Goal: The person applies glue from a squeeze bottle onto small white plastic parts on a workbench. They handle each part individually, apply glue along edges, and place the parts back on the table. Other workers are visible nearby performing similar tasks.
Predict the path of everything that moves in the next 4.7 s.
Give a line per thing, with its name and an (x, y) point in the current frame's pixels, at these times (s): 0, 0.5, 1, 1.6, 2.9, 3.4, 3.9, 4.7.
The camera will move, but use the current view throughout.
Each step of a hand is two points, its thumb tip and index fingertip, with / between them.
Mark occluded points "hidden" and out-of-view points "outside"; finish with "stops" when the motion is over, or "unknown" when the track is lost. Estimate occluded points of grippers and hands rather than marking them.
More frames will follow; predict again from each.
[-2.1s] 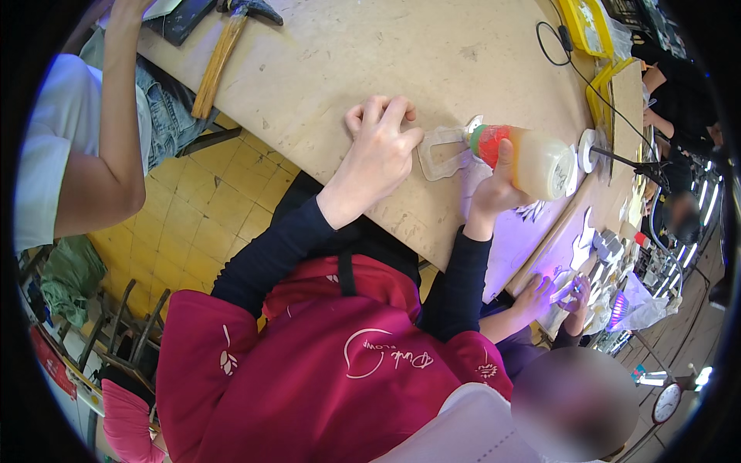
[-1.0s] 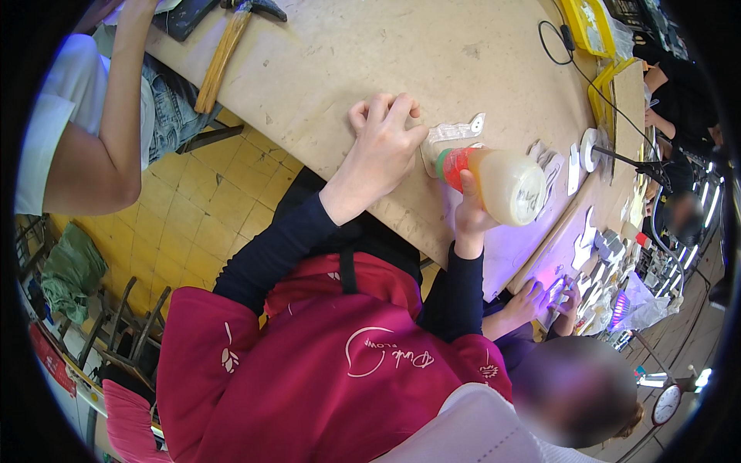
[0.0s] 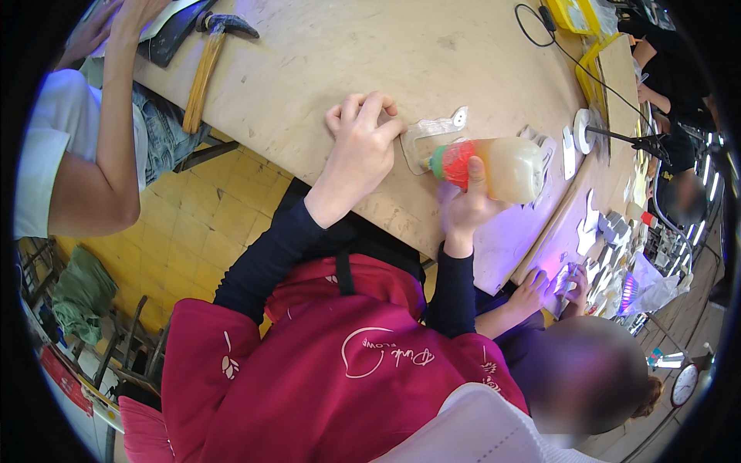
glue squeeze bottle with red band and green cap: (489, 168) (525, 222) (502, 209) (511, 137) (486, 189) (487, 191) (482, 193) (500, 224)
white U-shaped part with eyelets: (432, 139) (456, 147) (454, 150) (453, 158) outside stops
left hand: (383, 137)/(399, 133) (393, 127)/(399, 126) (389, 136)/(383, 110) (396, 156)/(396, 117) outside outside (331, 84)/(313, 21) (531, 148)/(537, 129)
right hand: (471, 154)/(492, 146) (544, 232)/(528, 202) (516, 214)/(510, 193) (495, 122)/(506, 118) (505, 195)/(482, 175) (505, 194)/(483, 173) (501, 195)/(477, 175) (511, 236)/(490, 203)

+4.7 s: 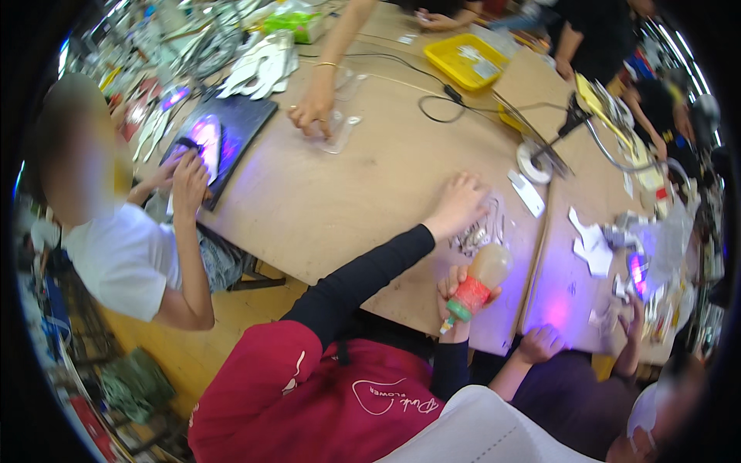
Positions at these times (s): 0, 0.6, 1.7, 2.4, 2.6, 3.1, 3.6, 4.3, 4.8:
glue squeeze bottle with red band and green cap: (477, 284) (470, 284) (461, 280) (478, 299) (492, 278) (494, 250) (497, 253) (490, 275) (491, 273)
white U-shaped part with eyelets: hidden (466, 186) (406, 217) (407, 234) (410, 226) (407, 240) (408, 243) (393, 235) (411, 277)
left hand: (486, 208)/(487, 190) (455, 182)/(455, 172) (396, 248)/(400, 234) (396, 254)/(397, 245) (404, 261)/(404, 253) (411, 268)/(416, 251) (409, 269)/(409, 248) (394, 253)/(402, 253) (395, 278)/(402, 274)
right hand: (493, 291)/(460, 269) (490, 294)/(455, 270) (479, 286)/(455, 257) (462, 328)/(487, 250) (466, 293)/(503, 250) (485, 244)/(504, 230) (494, 250)/(504, 233) (513, 274)/(487, 256) (515, 271)/(492, 255)

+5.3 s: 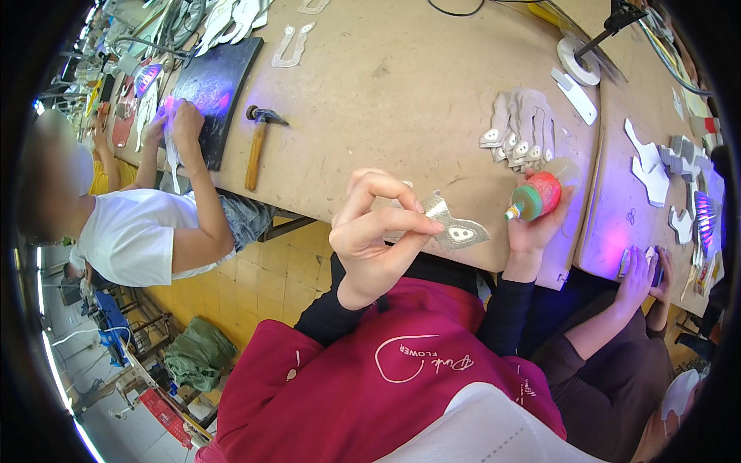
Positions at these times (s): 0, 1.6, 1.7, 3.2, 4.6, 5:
glue squeeze bottle with red band and green cap: (542, 193) (544, 195) (543, 195) (513, 129) (489, 128) (495, 129)
white U-shaped part with eyelets: (448, 226) (424, 103) (425, 94) (433, 152) (429, 162) (422, 168)
left hand: (432, 224)/(435, 225) (411, 117)/(411, 107) (410, 120)/(411, 110) (448, 184)/(449, 160) (418, 168)/(420, 153) (395, 185)/(396, 172)
right hand: (571, 189)/(541, 170) (573, 189)/(537, 176) (573, 189)/(537, 175) (502, 118)/(519, 110) (477, 118)/(494, 107) (475, 124)/(495, 110)

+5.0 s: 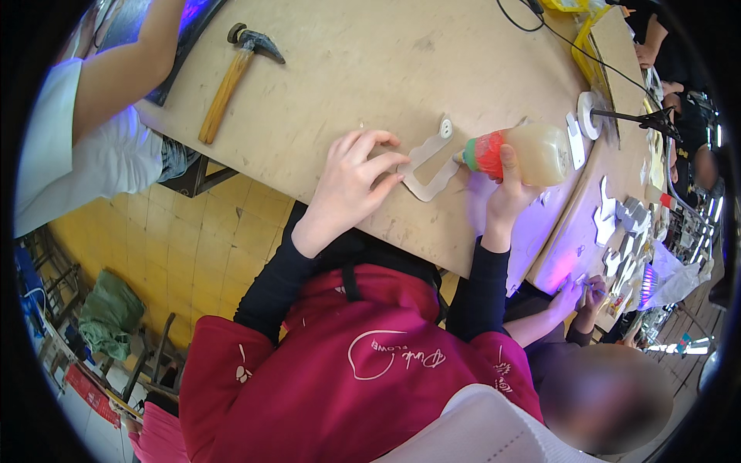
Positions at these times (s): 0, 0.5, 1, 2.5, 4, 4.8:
glue squeeze bottle with red band and green cap: (518, 155) (506, 166) (499, 185) (514, 208) (495, 204) (490, 210)
left hand: (397, 175)/(403, 161) (399, 175)/(403, 154) (400, 176)/(396, 171) (423, 210)/(426, 181) (356, 196)/(351, 159) (397, 176)/(401, 163)
right hand: (503, 143)/(523, 137) (488, 159)/(517, 145) (478, 181)/(504, 163) (545, 221)/(497, 186) (527, 212)/(497, 178) (475, 210)/(501, 185)

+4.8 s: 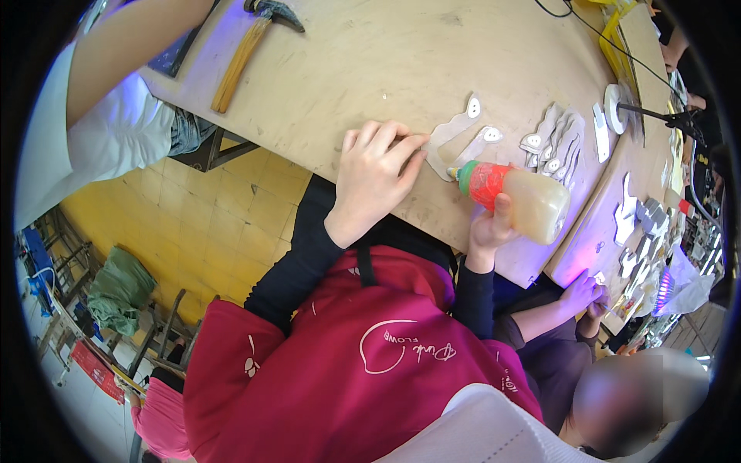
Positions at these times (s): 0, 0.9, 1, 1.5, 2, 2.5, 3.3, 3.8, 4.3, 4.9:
glue squeeze bottle with red band and green cap: (514, 196) (528, 165) (556, 154) (553, 106) (543, 90) (543, 96) (544, 114) (546, 123) (546, 123) (533, 129)
left hand: (419, 154)/(423, 140) (422, 153)/(425, 141) (422, 153)/(425, 142) (416, 151)/(430, 136) (470, 131)/(467, 118) (465, 124)/(458, 121) (447, 118)/(461, 111) (437, 119)/(459, 111) unknown
right hand: (499, 194)/(526, 171) (525, 165)/(539, 136) (580, 164)/(561, 130) (556, 91)/(555, 91) (531, 75)/(538, 76) (524, 80)/(538, 76) (530, 99)/(542, 94) (549, 111)/(553, 103) (532, 109)/(548, 104) (521, 114)/(540, 108)

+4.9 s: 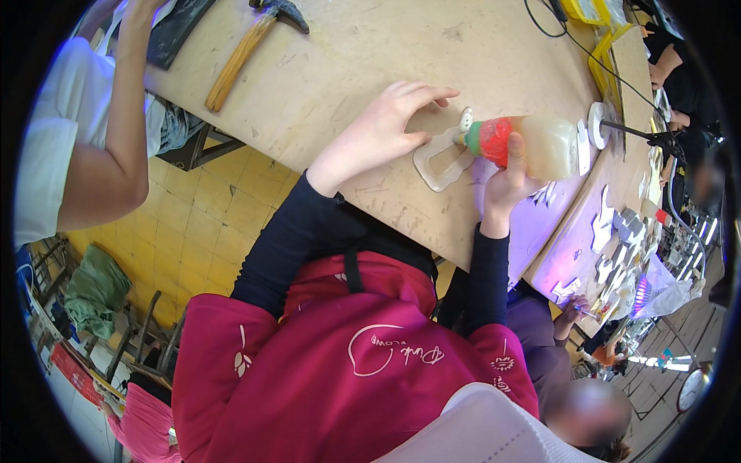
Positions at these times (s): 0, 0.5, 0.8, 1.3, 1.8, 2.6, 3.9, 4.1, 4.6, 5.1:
glue squeeze bottle with red band and green cap: (522, 145) (506, 152) (508, 148) (525, 148) (500, 158) (522, 138) (494, 131) (489, 131) (478, 136) (475, 149)
left hand: (426, 134)/(456, 93) (423, 137)/(461, 95) (423, 138)/(463, 93) (422, 139)/(464, 91) (424, 133)/(463, 92) (377, 148)/(403, 143) (376, 147)/(403, 144) (379, 146)/(405, 143) (378, 142)/(396, 135) (384, 148)/(413, 134)
right hand: (512, 130)/(530, 125) (491, 142)/(512, 132) (520, 142)/(521, 127) (514, 133)/(534, 128) (514, 156)/(512, 127) (510, 123)/(525, 119) (468, 118)/(491, 109) (459, 122)/(483, 110) (442, 132)/(471, 115) (437, 147)/(468, 125)

